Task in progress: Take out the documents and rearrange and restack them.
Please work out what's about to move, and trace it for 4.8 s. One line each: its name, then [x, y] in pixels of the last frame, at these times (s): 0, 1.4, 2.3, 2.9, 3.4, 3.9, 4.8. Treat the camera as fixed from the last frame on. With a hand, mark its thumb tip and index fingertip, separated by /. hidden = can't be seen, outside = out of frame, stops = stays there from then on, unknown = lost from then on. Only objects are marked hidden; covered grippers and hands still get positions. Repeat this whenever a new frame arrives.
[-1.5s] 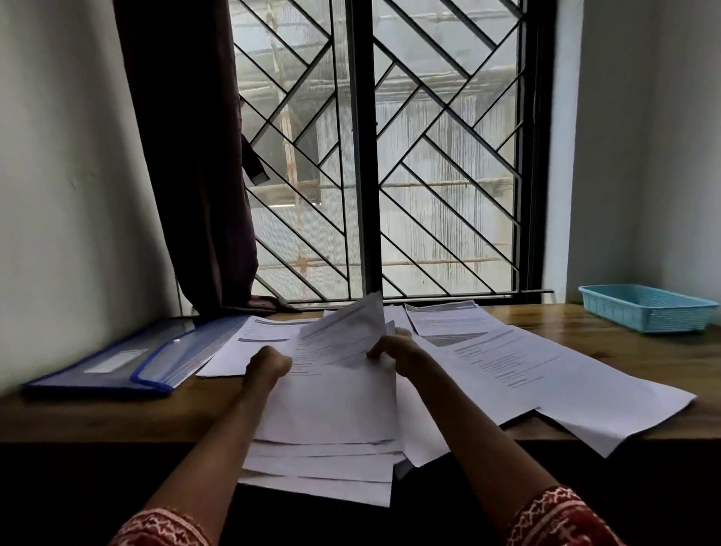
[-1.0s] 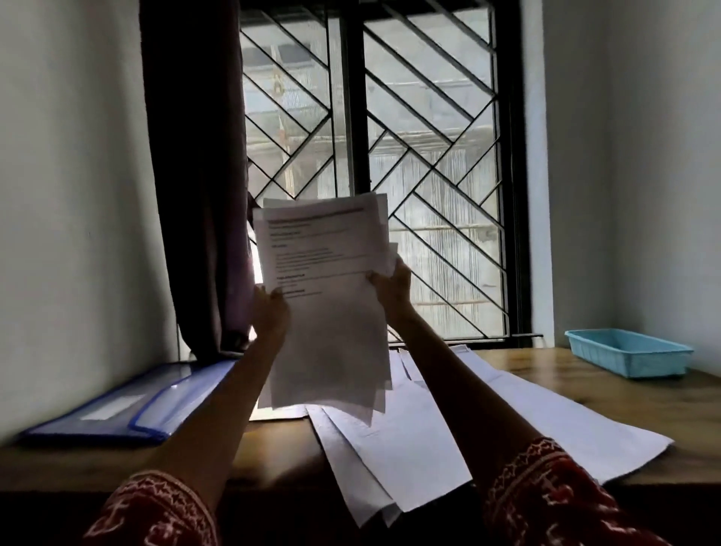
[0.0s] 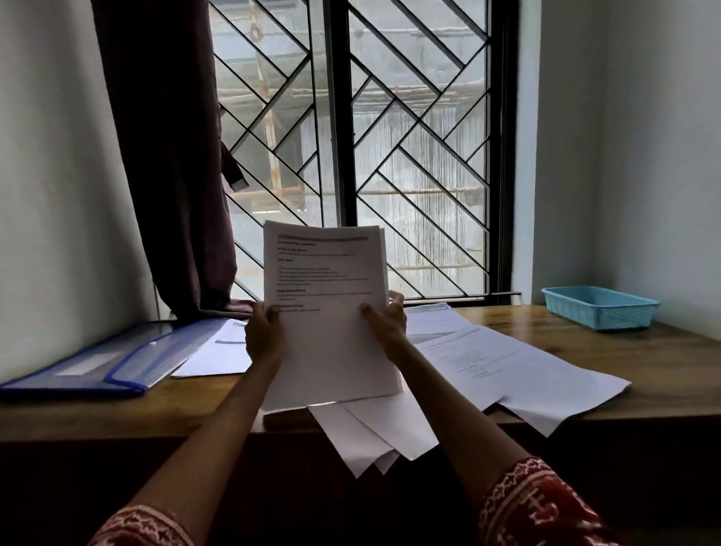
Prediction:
stack of white printed documents: [328, 315] [244, 433] [239, 439] [240, 436] [244, 415] [240, 417] [237, 416]
white printed sheet: [411, 405] [411, 405] [411, 405] [411, 405] [411, 405] [394, 385] [393, 382]
left hand: [269, 306]/[265, 309] [285, 342]/[290, 340] [274, 354]/[283, 355] [270, 352]/[271, 359] [295, 335]/[293, 345] [303, 337]/[296, 353] [306, 339]/[300, 350]
right hand: [363, 304]/[385, 293] [313, 353]/[315, 341] [318, 350]/[309, 347] [365, 327]/[361, 322] [387, 337]/[388, 327] [381, 346]/[382, 339] [381, 357]/[378, 350]

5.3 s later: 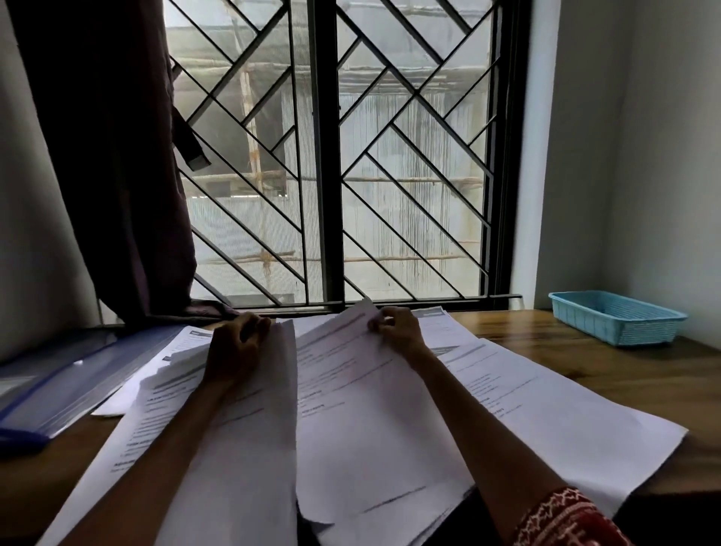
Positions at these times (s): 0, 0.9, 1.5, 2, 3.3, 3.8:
stack of white printed documents: [203, 445] [301, 447] [331, 445] [343, 434] [228, 465] [233, 471]
white printed sheet: [366, 411] [420, 448] [452, 477] hidden hidden hidden
white printed sheet: [552, 417] [514, 408] [532, 427] [517, 402] [340, 460] [356, 468]
left hand: [265, 319]/[261, 335] [339, 342]/[337, 343] [369, 359]/[361, 370] [370, 358]/[363, 369] [273, 329]/[275, 353] [280, 332]/[280, 358]
right hand: [365, 328]/[366, 326] [485, 356]/[510, 340] [506, 371]/[531, 357] [506, 351]/[515, 343] [373, 375]/[384, 363] [382, 375]/[384, 363]

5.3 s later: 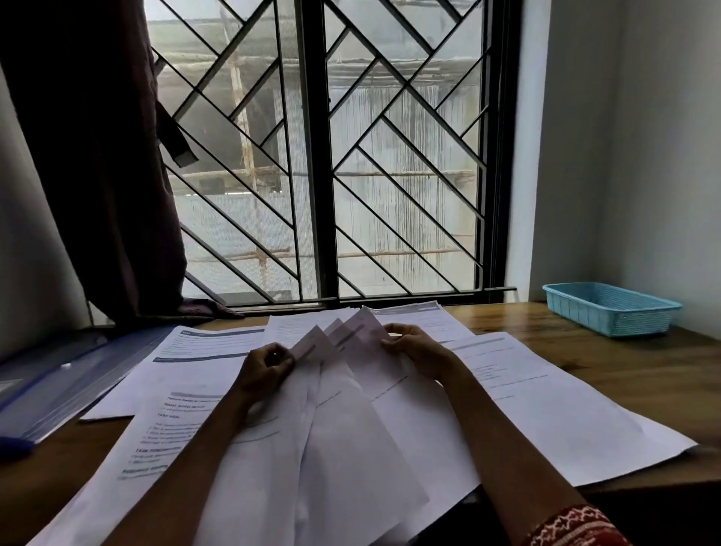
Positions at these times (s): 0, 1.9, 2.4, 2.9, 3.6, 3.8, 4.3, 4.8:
stack of white printed documents: [242, 456] hidden hidden [336, 437] [333, 441] [332, 443] [346, 429] [410, 423]
white printed sheet: [552, 405] [552, 405] [552, 405] [552, 405] [522, 406] [519, 391] [450, 344] hidden

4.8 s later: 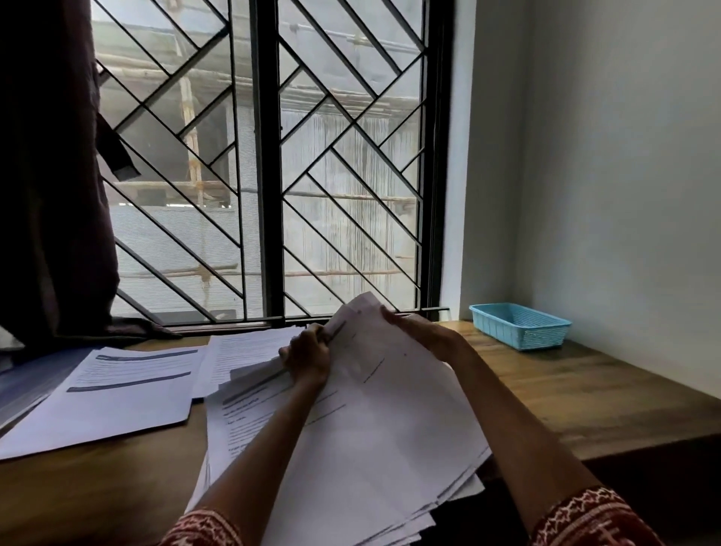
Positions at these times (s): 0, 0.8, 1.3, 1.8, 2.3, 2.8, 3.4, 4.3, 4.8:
stack of white printed documents: [344, 433] [335, 465] [333, 482] [311, 309] [295, 327] [293, 331] [287, 322] [289, 293] [392, 315]
left hand: [317, 334]/[320, 327] [289, 380]/[242, 394] [276, 391]/[230, 397] [244, 266]/[243, 284] [255, 278]/[237, 289] [236, 300]/[226, 304] [227, 313]/[223, 318] [224, 313]/[224, 324] unknown
right hand: [371, 306]/[377, 336] [384, 386]/[398, 381] [362, 397]/[364, 373] [348, 258]/[353, 267] [344, 276]/[352, 273] [330, 300]/[337, 305] [331, 293]/[341, 291] [342, 290]/[358, 289] unknown

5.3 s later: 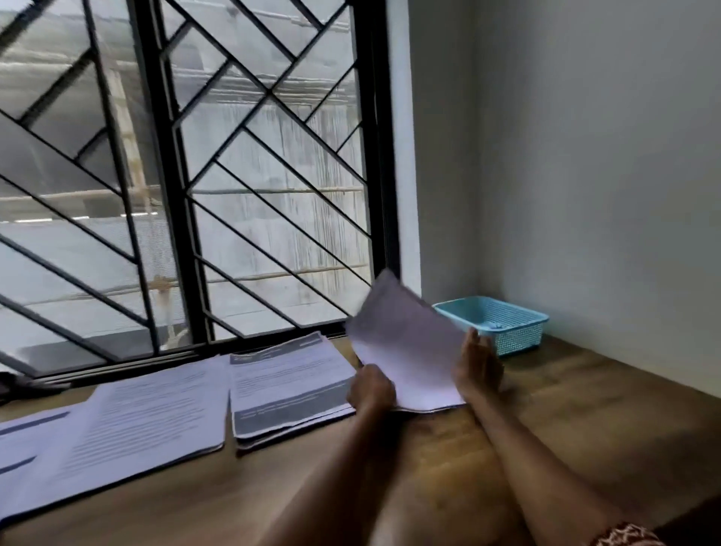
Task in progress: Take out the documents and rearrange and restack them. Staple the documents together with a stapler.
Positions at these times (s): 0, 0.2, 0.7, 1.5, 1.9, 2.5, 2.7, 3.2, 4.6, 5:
stack of white printed documents: [411, 349] [418, 358] [414, 359] [402, 366] stops
document stack with two dark bands: [22, 456] [22, 456] [22, 456] [22, 456] [22, 456] [22, 456] [22, 456] [22, 456] [39, 463] [42, 461]
metal stapler: hidden hidden hidden hidden hidden [519, 270] [459, 303] [310, 446] [325, 451] [325, 451]
left hand: [377, 379]/[371, 372] [388, 374]/[384, 363] [383, 367]/[367, 356] [501, 349]/[487, 337] [502, 345]/[491, 332] [469, 354]/[443, 314] [430, 357]/[417, 312] [238, 443]/[211, 406] outside outside
right hand: [463, 350]/[474, 324] [456, 354]/[463, 331] [472, 341]/[474, 315] [500, 339]/[506, 331] [503, 336]/[508, 330] [513, 272]/[531, 254] [461, 311]/[468, 287] [327, 447]/[313, 383] outside/[31, 468] outside/[19, 478]

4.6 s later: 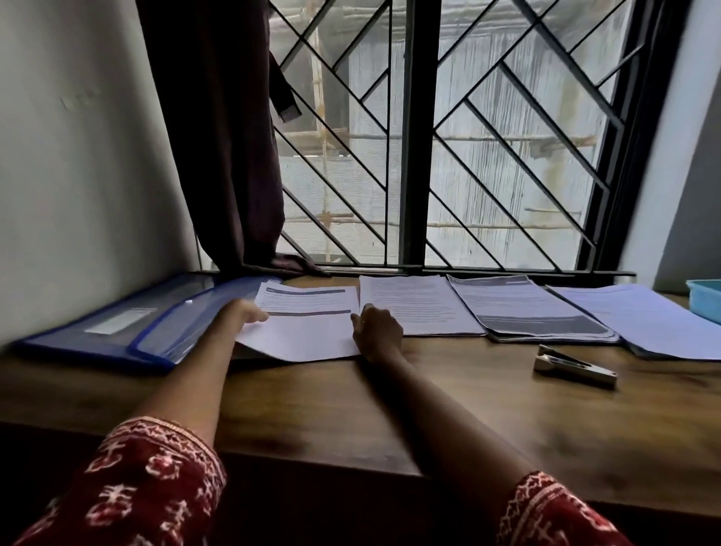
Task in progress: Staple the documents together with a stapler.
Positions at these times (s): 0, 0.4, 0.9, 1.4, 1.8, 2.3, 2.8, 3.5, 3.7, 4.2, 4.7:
document stack with two dark bands: [304, 321] [306, 321] [288, 273] [354, 232] [410, 275] [409, 271] [419, 308] [414, 265] [402, 255] [412, 257] [423, 295]
left hand: [262, 320]/[248, 320] [267, 308]/[259, 307] [234, 281]/[230, 269] [298, 241]/[287, 227] [346, 234]/[330, 238] [343, 220]/[330, 226] [349, 244]/[357, 264] [373, 231]/[371, 235] [350, 236]/[353, 249] [378, 267]/[367, 280] [364, 321]/[354, 296]
right hand: [356, 310]/[366, 313] [353, 319]/[362, 316] [352, 298]/[374, 291] [401, 254]/[406, 239] [454, 262]/[468, 237] [453, 252]/[475, 230] [462, 293]/[458, 268] [450, 288]/[455, 265] [457, 272]/[471, 272] [463, 284]/[473, 282] [481, 297]/[495, 287]

